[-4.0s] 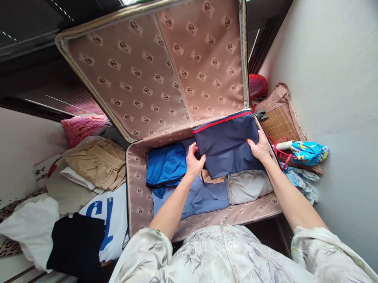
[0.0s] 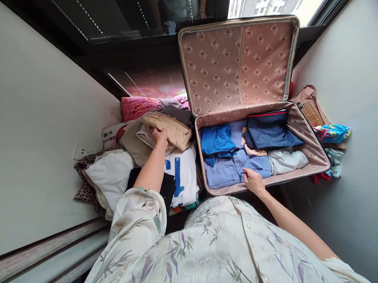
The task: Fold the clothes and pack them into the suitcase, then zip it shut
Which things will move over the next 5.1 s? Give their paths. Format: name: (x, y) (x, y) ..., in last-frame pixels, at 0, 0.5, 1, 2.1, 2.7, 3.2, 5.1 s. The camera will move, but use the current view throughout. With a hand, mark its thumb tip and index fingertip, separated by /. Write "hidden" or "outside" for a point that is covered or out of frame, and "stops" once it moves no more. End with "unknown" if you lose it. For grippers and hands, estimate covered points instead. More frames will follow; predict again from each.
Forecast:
tan elastic-waist shorts: (168, 129) (215, 133) (248, 146) (231, 170) stops
off-white folded garment: (146, 137) (146, 137) (146, 137) (146, 137) (146, 137) (164, 130) (257, 156)
left hand: (166, 130)/(164, 128) (200, 131)/(202, 127) (232, 156)/(235, 158) (221, 183)/(221, 186) (177, 140)/(174, 139) (165, 134)/(162, 133) (254, 153)/(252, 151)
right hand: (245, 174)/(241, 171) (255, 157)/(258, 144) (252, 154)/(249, 155) (246, 178)/(244, 178) (242, 179)/(243, 178) (246, 176)/(245, 179) (281, 151)/(274, 146)

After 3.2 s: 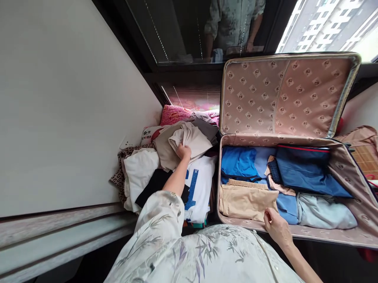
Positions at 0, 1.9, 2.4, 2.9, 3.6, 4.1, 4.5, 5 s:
off-white folded garment: (190, 139) (284, 193) (319, 203) (342, 213) (315, 201) (329, 203) (333, 205) (333, 205)
hair dryer with red cord: (375, 181) (375, 181) (375, 181) (375, 181) (375, 181) (375, 181) (360, 179) (364, 173)
left hand: (192, 145)/(189, 143) (281, 190)/(278, 186) (318, 215)/(312, 205) (326, 206)/(323, 203) (306, 217)/(318, 200) (309, 218)/(317, 198) (297, 212)/(297, 202) (277, 207)/(276, 201)
right hand: (265, 213)/(264, 216) (318, 199)/(308, 188) (346, 212)/(336, 198) (357, 203)/(350, 201) (323, 213)/(318, 190) (363, 196)/(350, 183) (372, 189)/(362, 176) (375, 178)/(371, 177)

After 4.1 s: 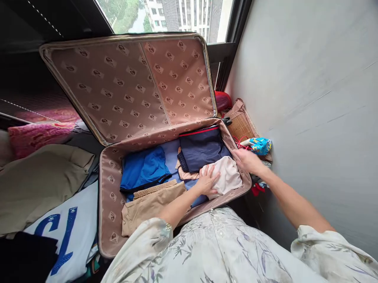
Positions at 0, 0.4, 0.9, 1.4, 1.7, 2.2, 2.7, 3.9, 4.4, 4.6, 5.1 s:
hair dryer with red cord: (245, 143) (243, 144) (244, 139) (251, 121) (195, 151) (180, 166) (183, 162) (179, 162) (175, 162) (176, 166) (178, 164)
blue patterned packet: (260, 146) (265, 145) (265, 141) (287, 141) (211, 173) (200, 179) (201, 171) (201, 171) (201, 171) (201, 171) (195, 171)
left hand: (216, 194)/(220, 174) (200, 198)/(201, 188) (180, 205)/(181, 198) (174, 203)/(175, 197) (172, 206)/(173, 198) (169, 193)/(160, 180) (187, 175)/(180, 159) (186, 172)/(186, 159) (185, 166)/(182, 152) (186, 167)/(185, 152) (178, 161)/(181, 151)
right hand: (237, 161)/(231, 153) (249, 150)/(244, 142) (249, 140)/(248, 141) (274, 120)/(280, 121) (216, 157)/(213, 153) (200, 169)/(198, 166) (214, 145)/(215, 137) (205, 153)/(204, 144) (188, 169)/(185, 158) (189, 176)/(186, 163) (198, 173)/(194, 169)

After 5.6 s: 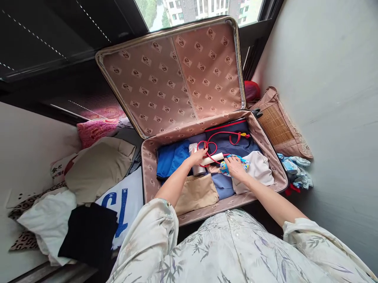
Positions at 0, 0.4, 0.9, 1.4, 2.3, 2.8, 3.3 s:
blue patterned packet: (235, 164) (221, 160) stops
left hand: (203, 160)/(209, 148) (211, 162)/(208, 149) (211, 163)/(208, 147) (207, 164)/(208, 148) (206, 161)/(208, 150) (210, 162)/(208, 149) (209, 163)/(206, 150)
right hand: (228, 166)/(224, 161) (235, 144)/(235, 134) (225, 149)/(225, 148) (227, 142)/(225, 139) (220, 164)/(219, 164) (221, 164)/(218, 152) (222, 165)/(220, 154)

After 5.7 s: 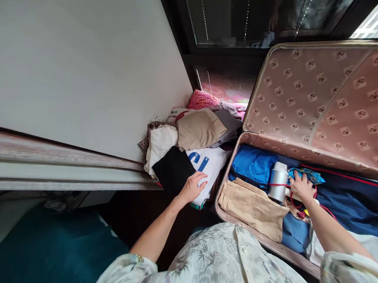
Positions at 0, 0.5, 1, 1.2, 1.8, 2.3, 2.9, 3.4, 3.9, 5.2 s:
khaki folded garment: (200, 129) (200, 129) (199, 127) (200, 125) (191, 165) (268, 165) (248, 190) (247, 193) (244, 196) (244, 196)
left hand: (205, 180)/(209, 175) (196, 133)/(188, 127) (196, 146)/(200, 141) (191, 135)/(194, 135) (187, 152)/(184, 152) (250, 176)/(255, 172) (233, 210)/(232, 207) (231, 202)/(241, 192) (220, 153)/(222, 147) (204, 128)/(205, 127)
right hand: (292, 177)/(295, 171) (283, 208)/(286, 197) (271, 209)/(271, 202) (257, 197)/(257, 190) (208, 167)/(214, 154) (283, 189)/(277, 184) (257, 217)/(253, 214) (250, 220)/(240, 196) (252, 217)/(241, 193) (251, 214)/(242, 192)

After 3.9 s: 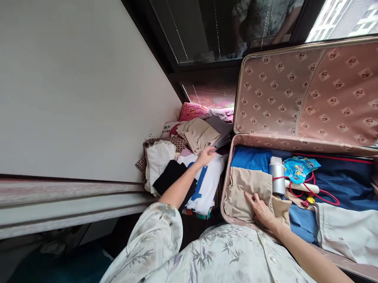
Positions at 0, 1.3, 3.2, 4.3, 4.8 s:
light beige folded garment: (198, 134) (194, 130) (258, 160) stops
grey drawstring shorts: (220, 129) (220, 129) (220, 129) (220, 129) (210, 130)
left hand: (217, 159)/(218, 153) (198, 137)/(199, 136) (244, 161)/(241, 152) (222, 149)/(217, 136) (214, 141)/(215, 138)

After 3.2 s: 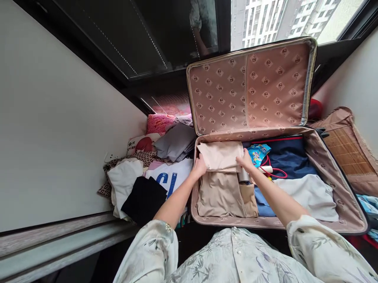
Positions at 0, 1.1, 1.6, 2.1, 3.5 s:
left hand: (208, 160)/(205, 152) (190, 153)/(184, 142) (182, 147)/(184, 144) (181, 148)/(180, 145) unknown

